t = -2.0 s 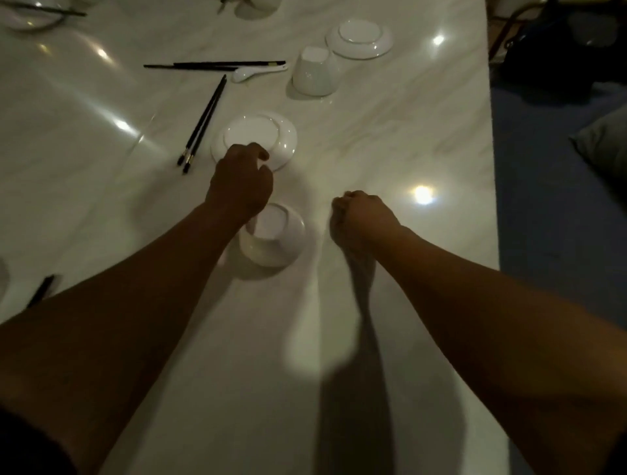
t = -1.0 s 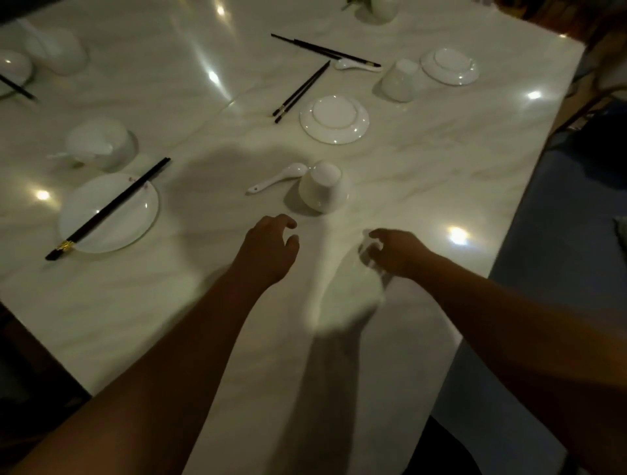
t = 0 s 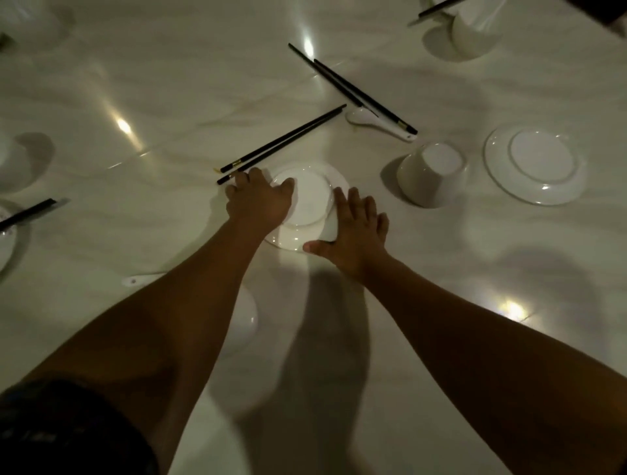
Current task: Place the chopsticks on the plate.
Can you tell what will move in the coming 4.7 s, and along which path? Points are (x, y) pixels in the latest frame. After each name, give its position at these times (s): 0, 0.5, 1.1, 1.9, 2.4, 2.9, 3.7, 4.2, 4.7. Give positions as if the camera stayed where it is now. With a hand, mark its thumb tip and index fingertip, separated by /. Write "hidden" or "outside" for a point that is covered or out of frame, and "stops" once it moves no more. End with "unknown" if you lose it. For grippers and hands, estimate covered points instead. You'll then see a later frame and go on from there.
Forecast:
white round plate with red lettering: (306, 204) (323, 218) (303, 452) outside (232, 463) (240, 459) stops
small white bowl: (238, 318) (238, 318) (238, 318) (238, 318) (238, 318) (238, 318) (208, 319) (106, 418) (105, 454)
left hand: (289, 177)/(252, 168) (291, 190)/(291, 198) outside outside outside outside outside/(171, 435) outside outside/(38, 451)
right hand: (305, 243)/(342, 185) (349, 214)/(351, 216) (375, 412)/(356, 411) (305, 472)/(294, 460) (290, 454)/(291, 432) (231, 381)/(264, 327) (165, 352)/(191, 285) (65, 391)/(67, 421) (106, 379)/(127, 401)

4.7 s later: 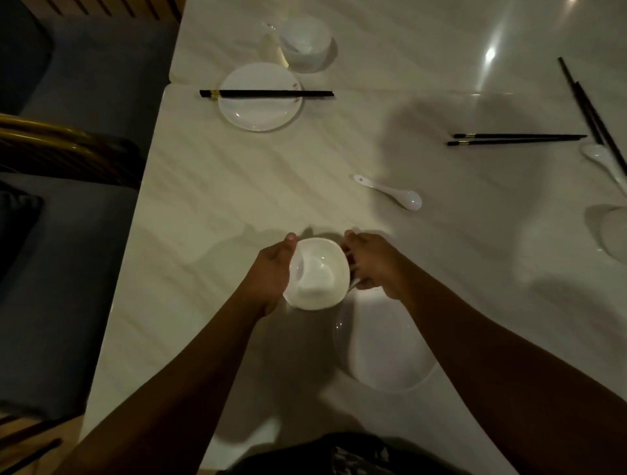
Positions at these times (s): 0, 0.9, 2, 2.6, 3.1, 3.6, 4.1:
white ceramic soup spoon: (391, 192) (373, 194) (322, 299) (318, 291) stops
black chopstick with gold band: (518, 136) (518, 136) (518, 136) (518, 136) (518, 136) (530, 134) (508, 129)
left hand: (291, 230)/(307, 245) (306, 234)/(313, 240) (282, 351)/(283, 323) (274, 323)/(282, 312) (492, 243)/(495, 237) (489, 142)/(486, 144) (483, 119)/(475, 122)
right hand: (348, 230)/(340, 252) (382, 197)/(371, 184) (330, 327)/(316, 311) (340, 320)/(336, 317) (521, 259)/(514, 261) (546, 181)/(537, 177) (529, 153)/(515, 147)

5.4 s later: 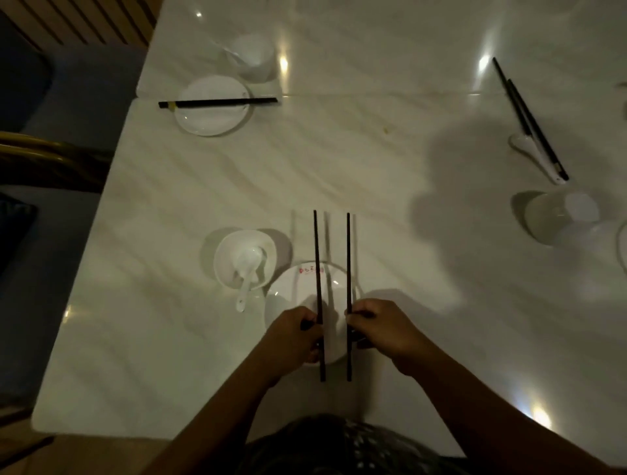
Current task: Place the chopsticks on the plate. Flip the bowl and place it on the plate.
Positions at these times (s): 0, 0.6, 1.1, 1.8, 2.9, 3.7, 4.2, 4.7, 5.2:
black chopstick with gold band: (318, 295) (309, 308) (318, 280) stops
black chopstick with gold band: (349, 296) (317, 306) (323, 281) stops
white round plate with red lettering: (623, 245) (623, 245) (623, 245) (623, 245) outside outside outside outside outside
left hand: (322, 326)/(323, 330) (304, 340)/(306, 332) (306, 319)/(305, 315) (617, 310)/(605, 292) outside outside outside outside outside
right hand: (348, 316)/(342, 316) (317, 326)/(315, 323) (326, 321)/(327, 318) outside outside outside outside outside outside

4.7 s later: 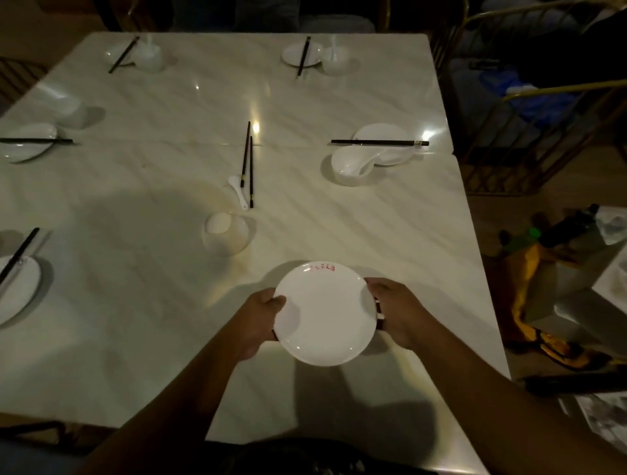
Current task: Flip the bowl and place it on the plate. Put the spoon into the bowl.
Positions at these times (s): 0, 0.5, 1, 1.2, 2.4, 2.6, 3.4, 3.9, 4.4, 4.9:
small white bowl: (225, 232) (225, 232) (225, 232) (225, 232) (229, 226) (250, 242) (264, 268) stops
left hand: (282, 297)/(289, 292) (274, 309)/(279, 306) (279, 307)/(282, 308) (280, 306)/(281, 308) (226, 204)/(234, 204) (228, 213)/(254, 225) (249, 242)/(256, 247) (227, 225)/(230, 232) (210, 239)/(208, 214) (214, 260)/(207, 231)
right hand: (370, 284)/(360, 280) (358, 300)/(355, 293) (362, 290)/(360, 290) (361, 290)/(359, 291) (272, 204)/(273, 215) (289, 213)/(269, 221) (281, 237)/(288, 255) (266, 212)/(273, 210) (236, 194)/(237, 182) (236, 207)/(235, 206)

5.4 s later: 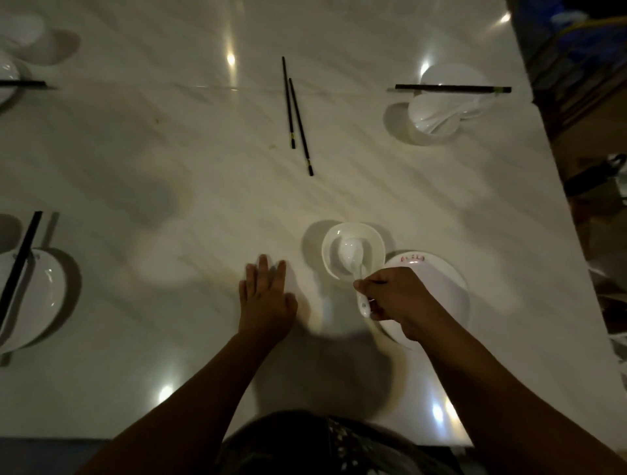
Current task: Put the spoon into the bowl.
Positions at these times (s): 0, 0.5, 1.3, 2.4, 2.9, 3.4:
black chopstick with gold band: (288, 103) (288, 103) (288, 103) (394, 194) (429, 307) (425, 304)
black chopstick with gold band: (301, 127) (301, 127) (301, 129) (444, 234) (436, 305) (423, 304)
left hand: (291, 291)/(279, 257) (294, 308)/(281, 274) (274, 160)/(272, 144) (393, 238)/(396, 243) (442, 345)/(446, 355) (434, 338)/(433, 354)
right hand: (355, 283)/(357, 288) (355, 272)/(364, 281) (305, 150)/(313, 147) (444, 280)/(442, 280) (458, 347)/(455, 346) (448, 342)/(441, 342)

